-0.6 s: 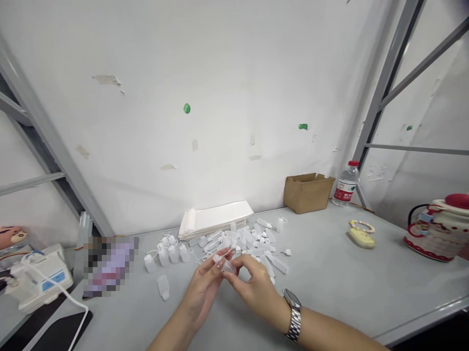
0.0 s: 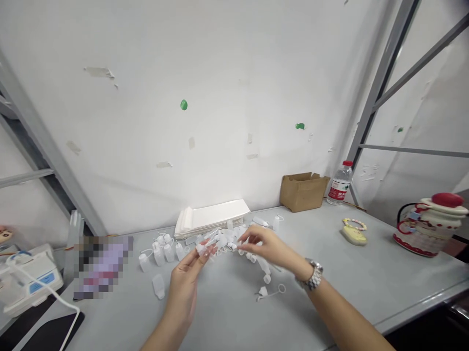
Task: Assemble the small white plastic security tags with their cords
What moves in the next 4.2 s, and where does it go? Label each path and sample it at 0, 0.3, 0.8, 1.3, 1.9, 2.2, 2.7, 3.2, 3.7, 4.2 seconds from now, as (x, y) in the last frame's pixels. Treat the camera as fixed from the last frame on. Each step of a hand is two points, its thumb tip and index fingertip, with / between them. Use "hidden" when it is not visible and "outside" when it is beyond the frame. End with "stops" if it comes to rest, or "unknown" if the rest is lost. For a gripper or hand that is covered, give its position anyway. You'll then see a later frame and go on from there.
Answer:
small translucent plastic bottle: (205, 250) (212, 258) (212, 261) (215, 258) (226, 263) (223, 264) (220, 262) (219, 263) (219, 260) (221, 259)
white pointed cap with cord loop: (284, 249) (284, 249) (273, 238) (264, 228) (237, 242) (239, 245) (237, 249) (234, 252) (238, 246) (234, 253)
left hand: (208, 250)/(207, 239) (213, 251)/(215, 245) (212, 253)/(216, 248) (223, 256)/(221, 248) (234, 264)/(232, 253) (233, 265)/(228, 255) (229, 262)/(225, 254) (228, 262)/(223, 253) (226, 259)/(220, 249) (227, 263)/(223, 250)
right hand: (242, 247)/(241, 245) (289, 245)/(282, 238) (291, 252)/(283, 252) (262, 229)/(258, 230) (237, 242)/(236, 242) (241, 243)/(238, 245) (239, 249)/(234, 251) (236, 254)/(231, 256) (238, 247)/(236, 248) (230, 256)/(226, 252)

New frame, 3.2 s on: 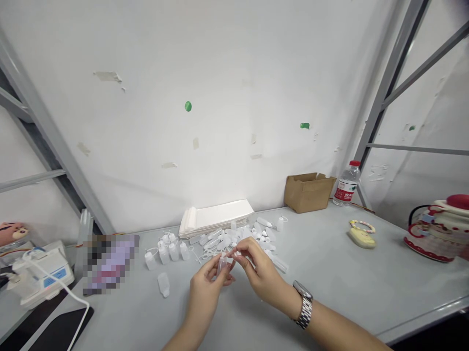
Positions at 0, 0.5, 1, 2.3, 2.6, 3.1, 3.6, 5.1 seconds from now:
small translucent plastic bottle: (223, 263) (222, 260) (224, 259) (223, 263) (224, 264) (219, 270) (217, 272) (224, 260)
left hand: (231, 262)/(226, 253) (229, 259)/(223, 249) (230, 263)/(226, 250) (232, 268)/(227, 254) (234, 268)/(229, 255) (230, 268)/(226, 258) (227, 267)/(223, 264) (229, 258)/(232, 265)
right hand: (239, 255)/(234, 256) (241, 248)/(239, 249) (233, 256)/(229, 252) (236, 255)/(225, 256) (237, 256)/(228, 258) (236, 263)/(226, 261) (233, 263)/(224, 263) (237, 252)/(231, 246)

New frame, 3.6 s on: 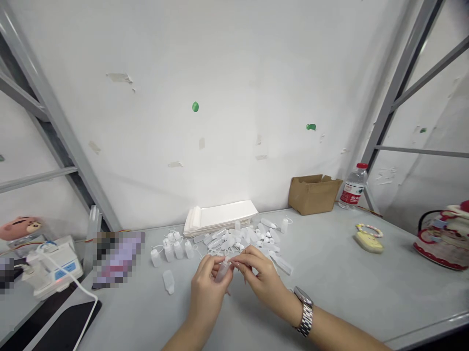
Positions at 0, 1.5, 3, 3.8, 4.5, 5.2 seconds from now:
small translucent plastic bottle: (222, 271) (229, 259) stops
white pointed cap with cord loop: hidden (241, 249) (239, 257) stops
right hand: (238, 263)/(229, 262) (242, 251)/(235, 246) (245, 256)/(233, 253) (245, 257)/(232, 252) (245, 259)/(232, 253) (248, 255)/(234, 255)

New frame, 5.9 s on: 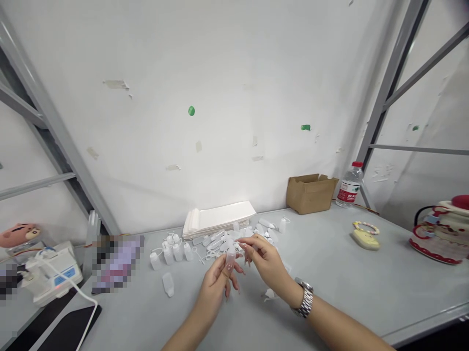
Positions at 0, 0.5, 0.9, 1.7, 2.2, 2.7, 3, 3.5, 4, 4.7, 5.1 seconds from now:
small translucent plastic bottle: (230, 257) (227, 255) (226, 255) (229, 261) (232, 262) (235, 264) (234, 264) (236, 268) (233, 265) (233, 266) (230, 263)
white pointed cap with cord loop: (237, 246) (235, 249) (234, 250) (233, 252) (238, 249) (242, 253) (241, 253) (244, 259) (239, 255) (239, 257) (238, 253)
left hand: (234, 258)/(239, 261) (228, 258)/(228, 240) (225, 257)/(228, 245) (231, 263)/(230, 254) (232, 264)/(233, 254) (235, 260)/(239, 257) (235, 260)/(238, 266) (235, 262)/(237, 277) (237, 262)/(236, 266) (237, 267)/(236, 264) (233, 262)/(232, 263)
right hand: (245, 244)/(237, 243) (241, 251)/(235, 255) (243, 259)/(231, 262) (243, 258)/(231, 252) (248, 236)/(239, 233) (244, 245)/(236, 231) (244, 246)/(234, 235) (243, 259)/(230, 238) (239, 251)/(238, 252) (237, 249)/(249, 262) (240, 256)/(236, 252)

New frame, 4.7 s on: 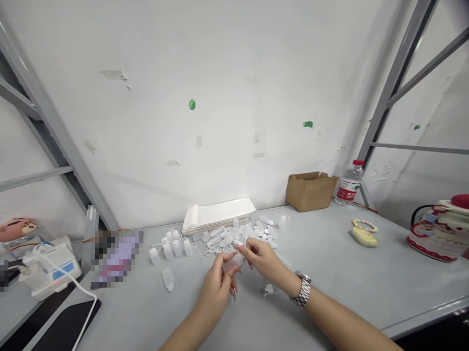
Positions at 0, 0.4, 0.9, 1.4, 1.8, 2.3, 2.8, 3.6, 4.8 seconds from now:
small translucent plastic bottle: (233, 262) (230, 260) (230, 263) (229, 260) (229, 262) (229, 258) (225, 250) (225, 251) (232, 257)
white pointed cap with cord loop: (240, 253) (239, 250) (239, 254) (238, 250) (239, 252) (236, 248) (227, 241) (230, 243) (237, 249)
left hand: (237, 263)/(236, 260) (233, 258)/(232, 259) (235, 264)/(235, 261) (233, 259)/(233, 257) (234, 261)/(228, 248) (233, 262)/(231, 247) (225, 250)/(223, 240) (226, 251)/(226, 240) (229, 260)/(233, 245)
right hand: (238, 245)/(250, 258) (240, 252)/(236, 248) (239, 252)/(244, 258) (239, 251)/(237, 249) (238, 252)/(241, 255) (238, 244)/(243, 257) (237, 249)/(233, 255) (243, 243)/(238, 242) (244, 240)/(241, 248)

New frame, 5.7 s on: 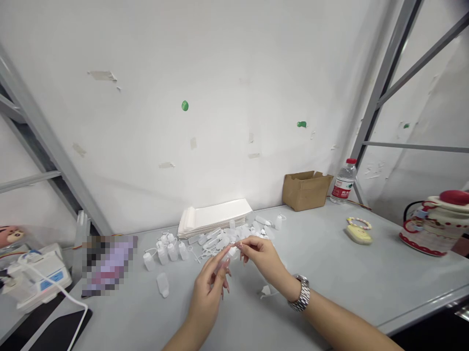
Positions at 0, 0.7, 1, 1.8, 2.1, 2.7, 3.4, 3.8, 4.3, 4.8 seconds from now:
small translucent plastic bottle: (228, 258) (228, 260) (228, 260) (228, 262) (228, 263) (225, 260) (227, 264) (225, 264) (283, 221) (283, 225)
white pointed cap with cord loop: (234, 252) (234, 252) (234, 252) (234, 254) (234, 255) (230, 251) (234, 255) (233, 253) (291, 217) (288, 223)
left hand: (227, 263)/(228, 247) (228, 265)/(231, 248) (228, 264)/(231, 248) (228, 268)/(231, 251) (230, 271)/(231, 254) (226, 265)/(226, 249) (229, 267)/(230, 254) (228, 262)/(215, 241) (230, 265)/(221, 248) (227, 265)/(220, 248)
right hand: (237, 242)/(236, 252) (240, 245)/(242, 255) (240, 246)/(242, 255) (241, 246)/(238, 254) (242, 247)/(238, 255) (243, 236)/(238, 235) (237, 243)/(241, 252) (231, 257)/(229, 253) (288, 216)/(292, 219) (289, 226)/(290, 227)

